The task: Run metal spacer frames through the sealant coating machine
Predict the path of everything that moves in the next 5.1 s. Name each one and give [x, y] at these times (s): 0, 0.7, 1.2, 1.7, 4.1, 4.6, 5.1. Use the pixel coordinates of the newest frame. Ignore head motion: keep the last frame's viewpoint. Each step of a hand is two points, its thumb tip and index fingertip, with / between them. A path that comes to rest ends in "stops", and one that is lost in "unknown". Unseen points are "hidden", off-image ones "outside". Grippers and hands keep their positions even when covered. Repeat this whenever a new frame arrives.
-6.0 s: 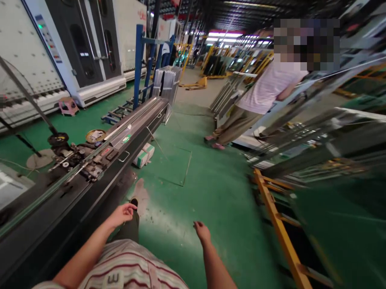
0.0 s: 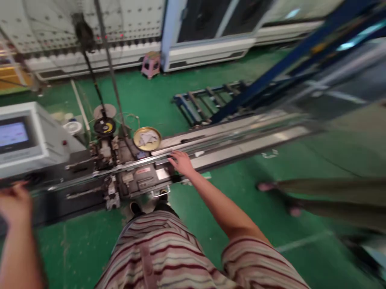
large rectangular metal spacer frame: [112, 171] [125, 167] [69, 194] hidden [227, 142] [164, 162] [123, 169]
right hand: [169, 159]/[170, 155] [203, 132]/[201, 138] [149, 158]/[147, 163] unknown

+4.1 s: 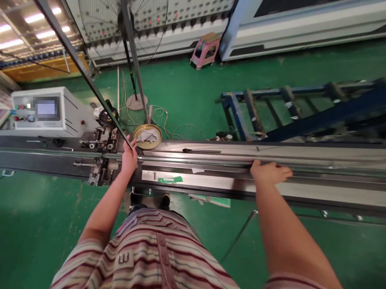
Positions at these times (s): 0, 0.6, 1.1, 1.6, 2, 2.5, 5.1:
large rectangular metal spacer frame: [202, 161] [128, 158] [90, 152] [65, 152] [32, 156] [6, 159] [105, 156]
left hand: [136, 149]/[128, 136] [73, 148]/[66, 139] [42, 148]/[27, 141] unknown
right hand: [254, 162]/[265, 163] [177, 158]/[183, 162] [173, 151]/[192, 152] [124, 146]/[124, 150] [86, 151]/[86, 154] [57, 150]/[57, 153] [144, 157]/[151, 160]

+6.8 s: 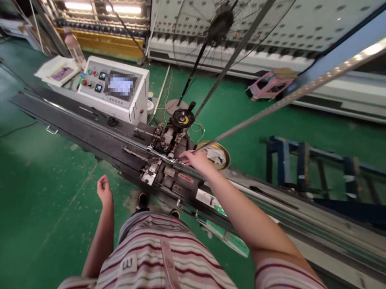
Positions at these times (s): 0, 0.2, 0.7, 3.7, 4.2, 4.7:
large rectangular metal spacer frame: [112, 132] [95, 126] [86, 116] [166, 144] [118, 126] hidden
left hand: [108, 180]/[106, 176] [101, 179]/[100, 176] [114, 153]/[108, 147] unknown
right hand: [184, 154]/[180, 157] [161, 145]/[157, 148] [150, 131]/[145, 133] [276, 174]/[270, 180] [194, 149]/[190, 152] unknown

